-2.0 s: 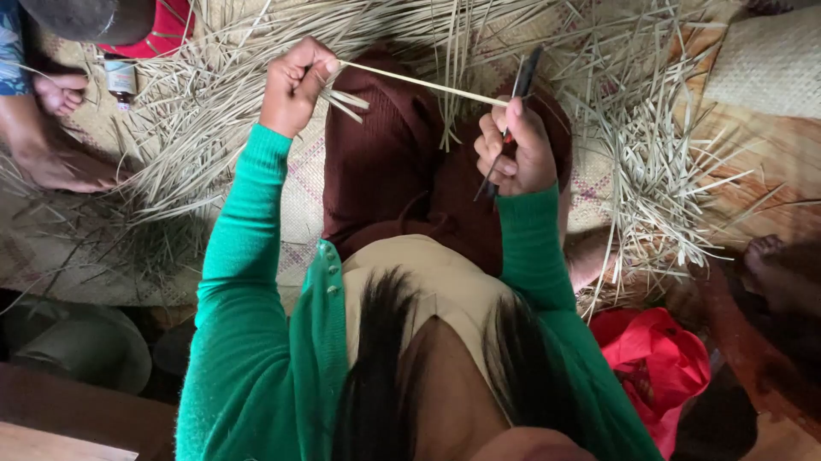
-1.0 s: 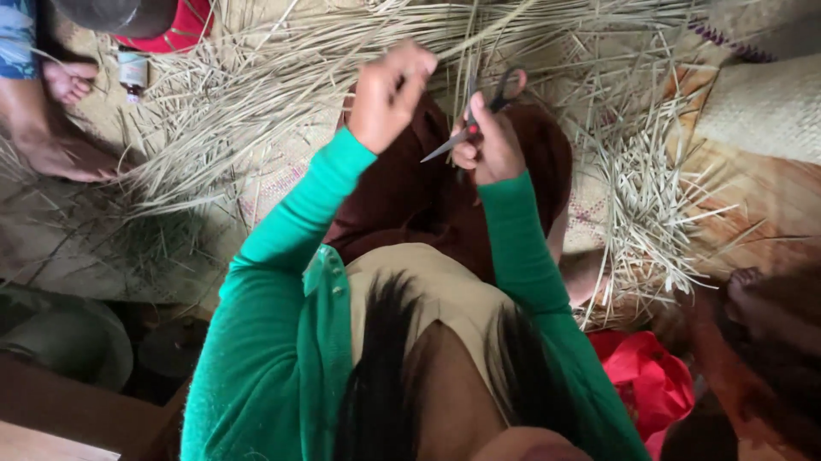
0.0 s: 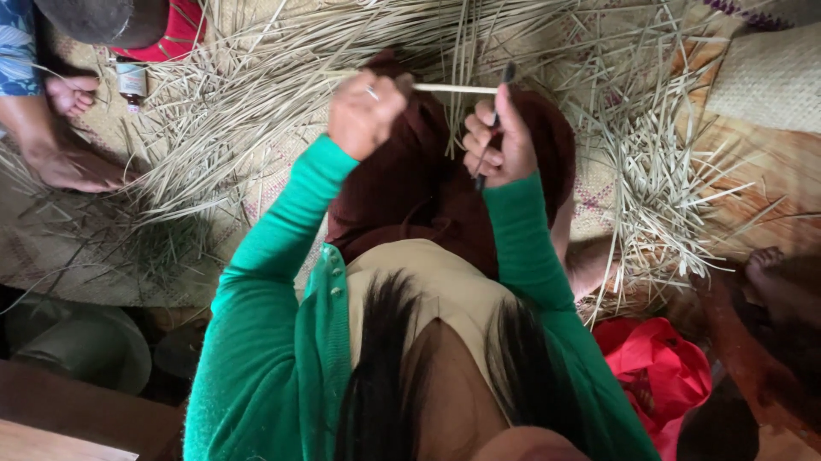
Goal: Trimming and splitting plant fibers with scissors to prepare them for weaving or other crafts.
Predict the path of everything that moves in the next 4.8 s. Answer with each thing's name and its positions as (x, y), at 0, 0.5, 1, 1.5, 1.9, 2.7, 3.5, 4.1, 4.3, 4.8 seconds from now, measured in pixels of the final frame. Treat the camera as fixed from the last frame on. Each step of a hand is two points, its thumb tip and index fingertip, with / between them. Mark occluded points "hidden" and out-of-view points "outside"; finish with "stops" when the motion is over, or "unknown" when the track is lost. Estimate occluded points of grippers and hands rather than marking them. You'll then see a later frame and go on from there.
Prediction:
black and red scissors: (494, 125) (502, 112) (426, 141) (471, 118) (472, 126) (517, 121) (429, 137) (471, 133) (541, 125) (442, 143)
pale plant fiber strip: (443, 88) (453, 60) (470, 14) (443, 64) (432, 80) (372, 77) (426, 90) (388, 115) (524, 71) (373, 55)
left hand: (402, 91)/(407, 85) (285, 19)/(280, 3) (445, 42)/(446, 31) (427, 76)/(426, 67) (411, 71)/(409, 68) (223, 55)/(218, 55) (412, 135)/(411, 126) (360, 120)/(351, 124) (252, 91)/(259, 96) (343, 93)/(341, 84)
right hand: (509, 93)/(495, 122) (525, 94)/(503, 113) (458, 99)/(421, 135) (493, 85)/(468, 109) (486, 90)/(473, 118) (528, 98)/(513, 119) (420, 120)/(425, 147) (476, 107)/(469, 135) (579, 84)/(561, 99) (448, 121)/(441, 143)

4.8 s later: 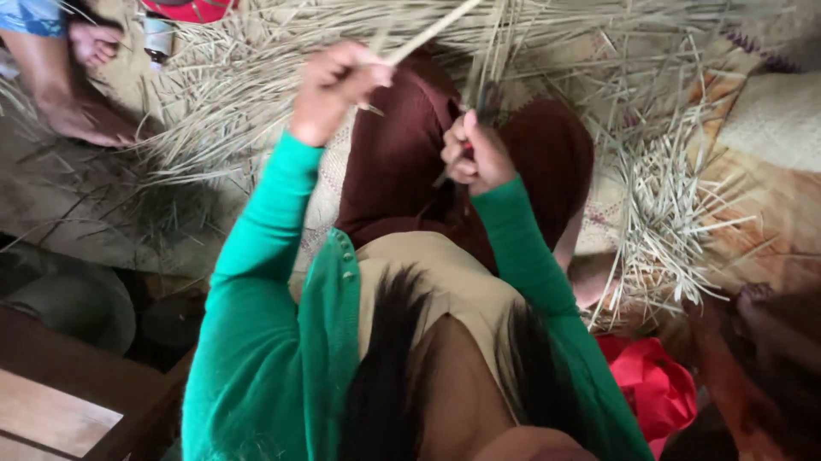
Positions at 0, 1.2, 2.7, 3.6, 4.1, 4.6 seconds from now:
black and red scissors: (470, 138) (499, 144) (462, 151) (504, 144) (580, 140) (463, 145)
pale plant fiber strip: (417, 41) (476, 107) (458, 125) (424, 128) (377, 101) (468, 86)
left hand: (381, 75)/(382, 66) (410, 101)/(417, 98) (447, 143)/(452, 138) (362, 138)/(356, 137) (365, 133)/(366, 128) (448, 118)/(446, 115)
right hand: (479, 117)/(468, 139) (515, 113)/(500, 132) (467, 123)/(458, 156) (510, 112)/(501, 137) (613, 107)/(584, 129) (457, 128)/(455, 139)

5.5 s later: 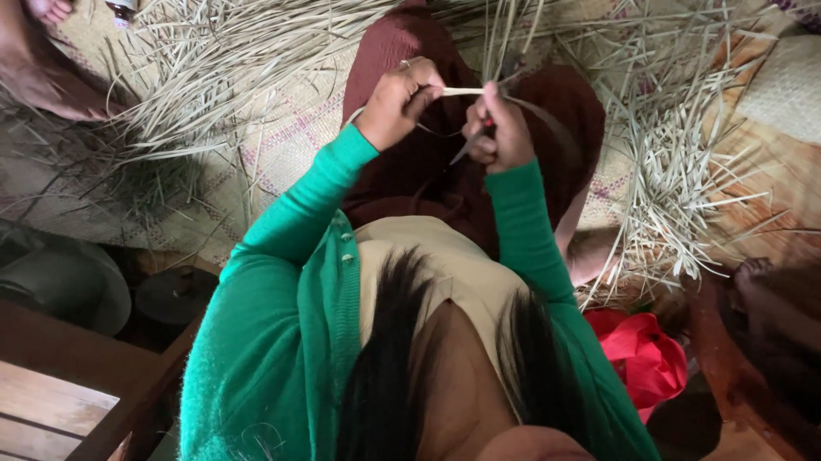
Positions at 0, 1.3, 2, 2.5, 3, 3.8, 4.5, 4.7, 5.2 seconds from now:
black and red scissors: (488, 120) (474, 119) (504, 105) (500, 108) (524, 118) (583, 129) (546, 127) (542, 127) (579, 120)
pale plant fiber strip: (462, 91) outside (493, 73) (472, 101) (449, 58) (436, 51) (516, 89) (521, 116) (519, 111)
left hand: (430, 94)/(435, 93) outside (495, 86)/(487, 63) (473, 81)/(477, 69) (388, 33)/(366, 16) (297, 12)/(274, 8) (456, 141)/(471, 117) (496, 124)/(518, 96) (454, 107)/(463, 113)
right hand: (497, 87)/(487, 115) (478, 97)/(465, 111) (537, 74)/(496, 90) (497, 86)/(488, 91) (528, 88)/(517, 105) (618, 96)/(590, 114) (565, 101)/(546, 118) (560, 111)/(535, 112) (612, 95)/(581, 119)

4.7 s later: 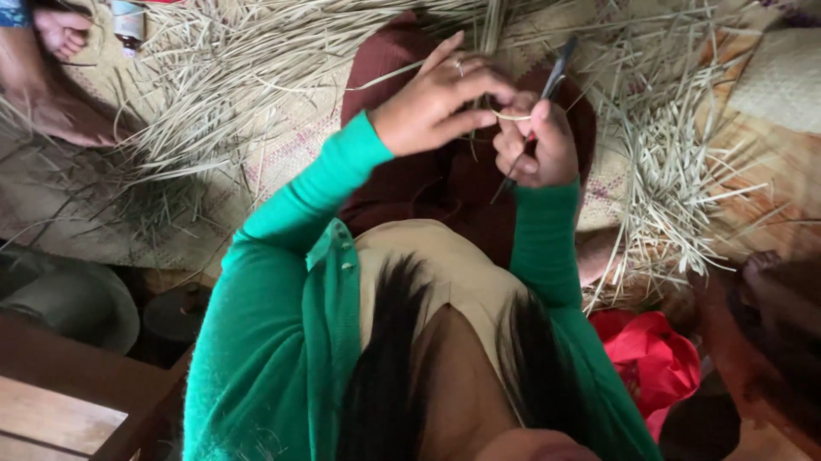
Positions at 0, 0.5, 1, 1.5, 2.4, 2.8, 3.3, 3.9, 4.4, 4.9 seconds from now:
black and red scissors: (532, 125) (569, 117) (539, 114) (484, 122) (476, 131) (481, 133) (508, 128) (569, 118) (502, 108) (504, 107)
pale plant fiber strip: (511, 117) (508, 111) (470, 68) (508, 75) (520, 73) (506, 89) (475, 88) (426, 32) (493, 74) (468, 66)
left hand: (487, 125)/(506, 97) (445, 112)/(454, 117) (446, 89)/(447, 86) (465, 109)/(472, 97) (459, 106)/(458, 108) (444, 98)/(445, 98) (424, 89)/(425, 90) (393, 65)/(393, 57) (463, 102)/(457, 116) (468, 98)/(470, 93)
right hand: (549, 109)/(524, 112) (598, 91)/(571, 116) (592, 90)/(541, 103) (487, 92)/(475, 112) (477, 108)/(478, 132) (484, 103)/(481, 127) (524, 95)/(509, 122) (602, 93)/(598, 93) (484, 101)/(478, 89) (479, 97)/(481, 79)

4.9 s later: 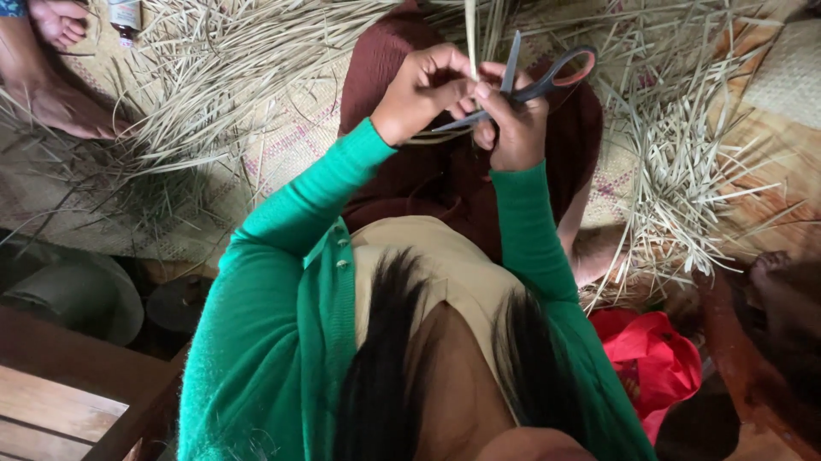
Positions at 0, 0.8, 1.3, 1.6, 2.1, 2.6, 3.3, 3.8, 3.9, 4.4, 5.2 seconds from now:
black and red scissors: (508, 101) (506, 96) (498, 103) (499, 107) (498, 112) (498, 119) (507, 131) (540, 109) (534, 108) (508, 115) (501, 124)
pale plant fiber strip: (472, 58) (453, 42) (438, 49) (436, 53) (429, 55) (416, 53) (414, 54) (483, 42) (488, 32) (492, 110) (530, 87)
left hand: (472, 91)/(473, 86) (450, 65)/(455, 62) (427, 43)/(429, 42) (418, 36)/(420, 36) (404, 23)/(407, 21) outside outside outside (408, 35)/(411, 30) (478, 105)/(485, 99) (474, 102)/(480, 104)
right hand: (482, 90)/(485, 71) (482, 95)/(480, 93) (472, 104)/(471, 102) (472, 107)/(472, 106) (468, 114)/(470, 119) (469, 122)/(470, 124) (479, 133)/(480, 135) (513, 107)/(513, 104) (510, 100)/(511, 96) (499, 106)/(480, 114) (497, 100)/(491, 113)

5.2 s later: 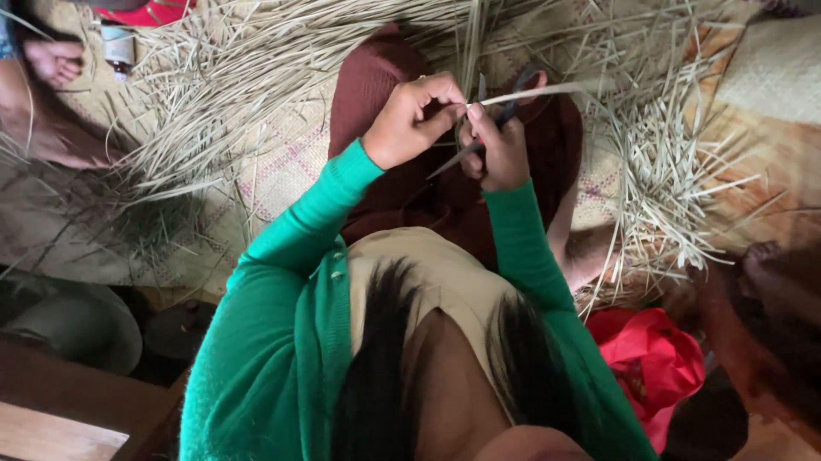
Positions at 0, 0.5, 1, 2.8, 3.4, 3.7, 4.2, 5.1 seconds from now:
black and red scissors: (482, 133) (500, 134) (569, 127) (653, 142) (525, 136) (502, 120) (505, 124) (491, 118)
pale plant fiber strip: (507, 97) (481, 93) hidden (457, 85) hidden hidden hidden hidden
left hand: (455, 113)/(460, 115) (416, 98)/(427, 99) (324, 44)/(335, 20) (363, 82)/(370, 69) (468, 74)/(470, 73) (464, 84)/(456, 80) (463, 67)/(454, 55) (478, 66)/(484, 43)
right hand: (477, 111)/(472, 124) (507, 102)/(500, 130) (589, 96)/(559, 127) (588, 114)/(576, 127) (548, 100)/(526, 124) (515, 88)/(501, 109) (522, 89)/(508, 113) (503, 89)/(489, 109)

